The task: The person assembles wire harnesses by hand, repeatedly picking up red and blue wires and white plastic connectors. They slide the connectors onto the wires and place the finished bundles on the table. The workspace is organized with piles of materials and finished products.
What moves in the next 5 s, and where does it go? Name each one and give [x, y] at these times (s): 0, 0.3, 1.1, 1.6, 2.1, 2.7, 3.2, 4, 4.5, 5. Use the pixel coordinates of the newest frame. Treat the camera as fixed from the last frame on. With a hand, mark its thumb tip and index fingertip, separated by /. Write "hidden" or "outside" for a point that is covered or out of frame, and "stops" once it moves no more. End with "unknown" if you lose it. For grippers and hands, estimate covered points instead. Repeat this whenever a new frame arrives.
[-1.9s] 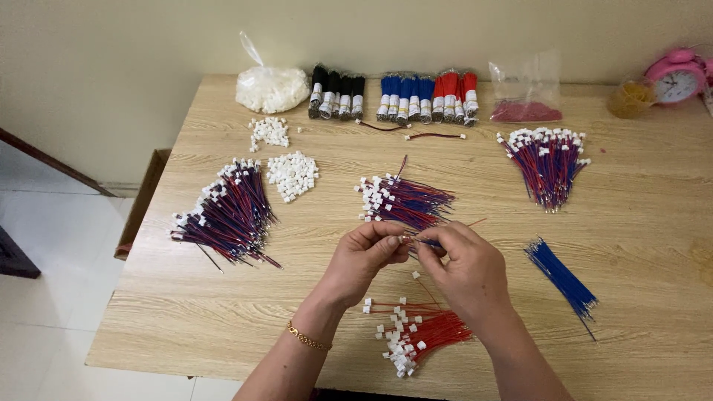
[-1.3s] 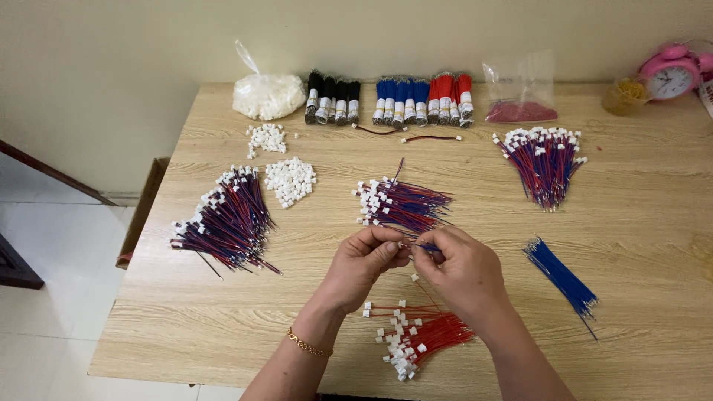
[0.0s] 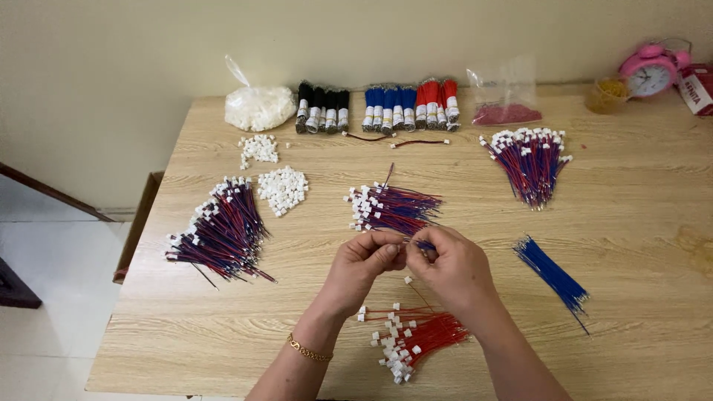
small bunch of blue wires: [426, 246] [425, 246] [428, 251] [437, 253] [445, 254] [431, 259] [427, 261] [421, 261] [425, 264] [431, 265]
red wire with white connector: [422, 297] [422, 297] [422, 297] [422, 297] [436, 302] [407, 256] [410, 251] [402, 257] [406, 261] [407, 262]
left hand: [395, 245]/[401, 238] [389, 242]/[395, 235] [394, 245]/[398, 237] [390, 234]/[393, 225] [413, 287]/[408, 285] [388, 258]/[391, 243] [387, 255]/[392, 242] [388, 257]/[393, 245] stops
right hand: [410, 250]/[413, 249] [408, 250]/[412, 249] [413, 253]/[415, 254] [427, 233]/[420, 234] [451, 258]/[448, 262] [410, 263]/[408, 260] [413, 260]/[415, 260] [409, 265]/[413, 266] stops

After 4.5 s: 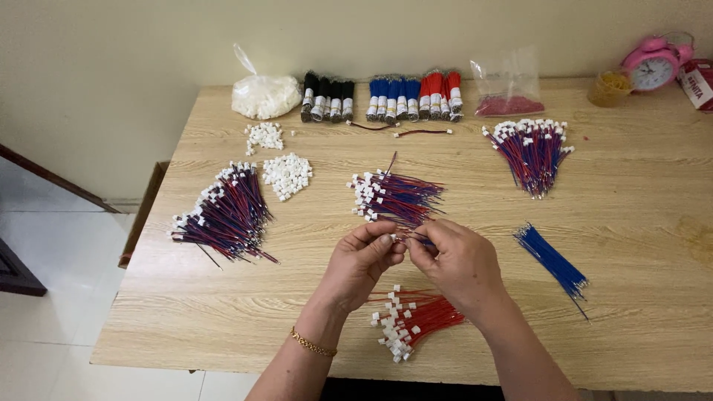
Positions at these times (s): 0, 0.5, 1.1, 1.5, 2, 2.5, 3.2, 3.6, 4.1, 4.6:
small bunch of blue wires: [424, 241] [430, 242] [425, 242] [439, 244] [454, 245] [440, 245] hidden hidden hidden hidden
red wire with white connector: [405, 236] [407, 238] [411, 235] [426, 234] hidden hidden hidden hidden hidden hidden
red wire with white connector: hidden hidden hidden hidden [421, 292] [420, 273] [405, 229] stops
left hand: [389, 239]/[395, 227] [391, 237]/[397, 227] [399, 237]/[405, 227] [391, 238]/[396, 226] [403, 290]/[398, 284] [394, 268]/[396, 261] [400, 229]/[403, 225] [390, 232]/[397, 221] [393, 232]/[397, 222] [401, 227]/[402, 216]
right hand: [409, 241]/[415, 243] [411, 242]/[416, 246] [411, 241]/[415, 243] [467, 207]/[463, 205] [440, 241]/[438, 238] [432, 253]/[440, 250] [407, 233]/[407, 226] [416, 237]/[414, 235] [414, 240]/[412, 239] [408, 225]/[407, 223]

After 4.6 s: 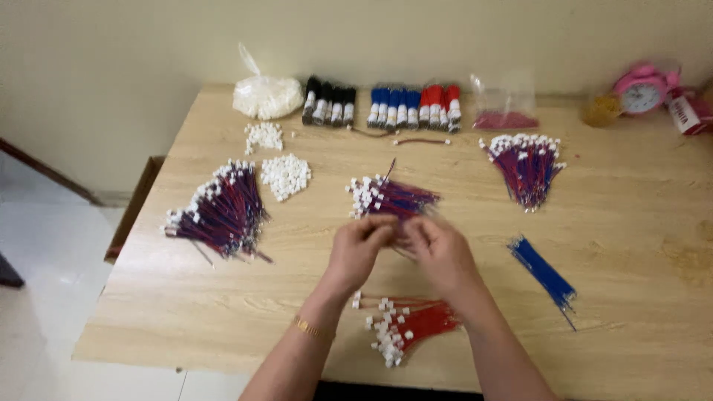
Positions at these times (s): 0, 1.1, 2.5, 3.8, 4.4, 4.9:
thicker bunch of blue wires: hidden hidden hidden [597, 214] [568, 207] [568, 209]
single blue wire: hidden hidden hidden hidden [535, 276] [529, 305]
left hand: [399, 230]/[401, 219] [382, 239]/[386, 229] [382, 226]/[385, 210] [358, 302]/[358, 299] [506, 315]/[490, 225] [464, 276]/[458, 278]
right hand: [407, 228]/[406, 226] [407, 245]/[406, 240] [457, 232]/[463, 212] [593, 218]/[588, 221] [565, 206]/[552, 219] [571, 205]/[564, 215]

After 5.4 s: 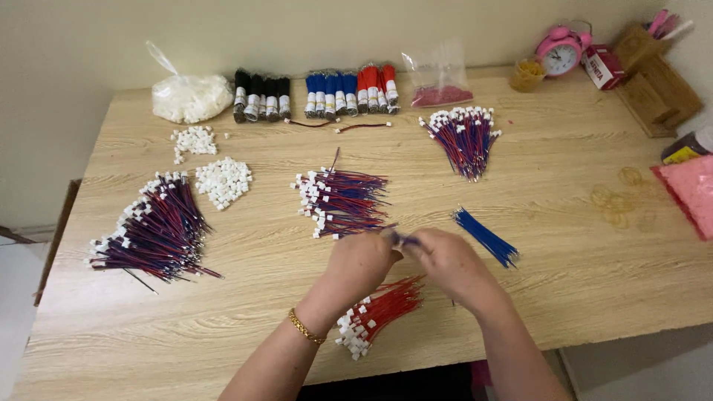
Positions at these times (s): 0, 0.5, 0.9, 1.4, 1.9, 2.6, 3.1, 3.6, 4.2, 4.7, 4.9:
thicker bunch of blue wires: [410, 241] [440, 241] [467, 208] [434, 225] [456, 205] [456, 217] [461, 214] [463, 211] [383, 243] [380, 230] [376, 236]
red wire with white connector: hidden hidden hidden hidden hidden hidden hidden hidden [372, 289] [364, 269] [356, 244]
single blue wire: [452, 301] [452, 301] [452, 301] [424, 222] [455, 196] hidden hidden hidden hidden hidden hidden
left hand: [394, 254]/[384, 254] [376, 264]/[379, 236] [375, 265]/[376, 239] [376, 274]/[376, 248] [393, 261]/[395, 229] [389, 269]/[391, 244] [334, 285]/[334, 270] [341, 298]/[343, 282] [348, 294]/[348, 291] [338, 278]/[338, 274] [334, 257]/[336, 247]
right hand: [407, 243]/[404, 247] [431, 248]/[445, 254] [453, 216]/[453, 225] [431, 234]/[441, 240] [445, 211]/[433, 210] [446, 216]/[439, 212] [450, 210]/[439, 210] [451, 207]/[453, 202] [370, 246]/[365, 240] [366, 235]/[361, 225] [356, 234]/[353, 231]

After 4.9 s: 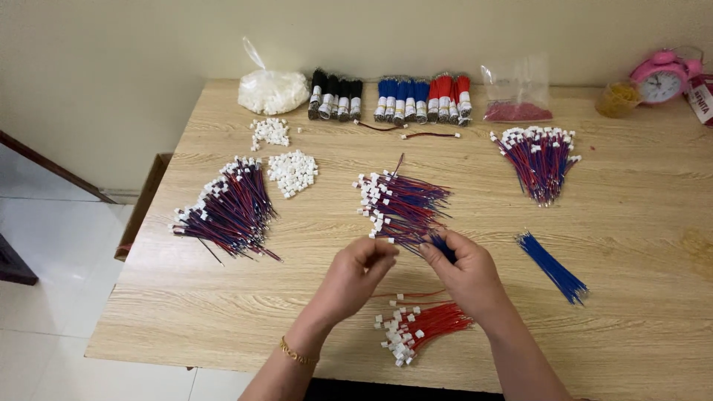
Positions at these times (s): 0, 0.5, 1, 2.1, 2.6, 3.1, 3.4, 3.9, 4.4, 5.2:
thicker bunch of blue wires: [441, 246] [449, 249] [451, 252] [439, 250] [436, 250] [437, 243] [435, 233] [461, 221] [437, 241] [441, 245]
red wire with white connector: [418, 252] [453, 240] [448, 238] [419, 245] [418, 244] [419, 235] [416, 232] hidden hidden hidden
red wire with white connector: hidden hidden hidden hidden hidden hidden hidden [425, 303] [402, 258] [418, 239]
left hand: [393, 261]/[397, 251] [415, 251]/[417, 241] [402, 238]/[410, 248] [401, 233]/[409, 247] [406, 233]/[412, 247] [411, 228]/[417, 241] [404, 226]/[407, 234] [368, 290]/[372, 274] [373, 266]/[377, 257] [396, 239]/[405, 232]
right hand: [421, 242]/[417, 238] [427, 254]/[429, 247] [434, 253]/[432, 242] [425, 250]/[430, 247] [423, 251]/[426, 247] [422, 244]/[427, 240] [425, 230]/[427, 225] [458, 223]/[452, 226] [427, 248]/[423, 240] [423, 245]/[422, 242]

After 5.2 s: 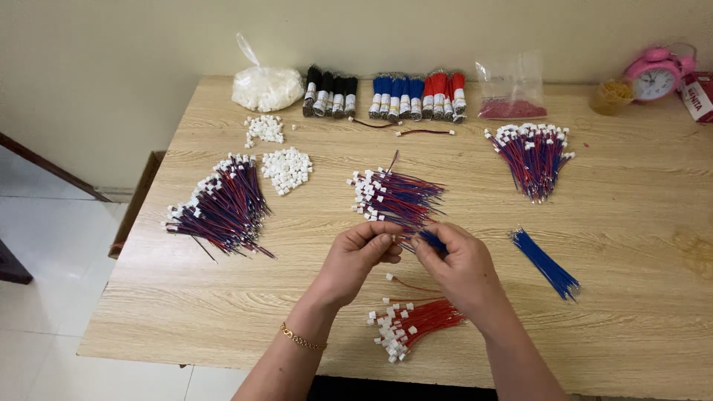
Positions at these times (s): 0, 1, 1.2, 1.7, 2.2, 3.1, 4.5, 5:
thicker bunch of blue wires: [432, 242] [425, 241] [421, 239] [475, 213] [438, 245] [434, 242] [485, 215] [425, 245]
red wire with white connector: [420, 290] [420, 290] [420, 290] [420, 290] [416, 263] [413, 244] hidden hidden
red wire with white connector: hidden hidden hidden hidden [417, 299] [417, 299] [417, 299] [402, 249]
left hand: [388, 237]/[398, 229] [394, 241]/[403, 233] [394, 239]/[402, 231] [384, 255]/[389, 229] [393, 267]/[397, 258] [394, 243]/[402, 235] [386, 279]/[385, 249] [381, 275]/[389, 264]
right hand: [414, 242]/[413, 239] [408, 243]/[416, 246] [404, 243]/[409, 245] [466, 211]/[453, 215] [418, 243]/[416, 242] [415, 243]/[417, 246] [473, 213]/[462, 210] [419, 246]/[414, 246]

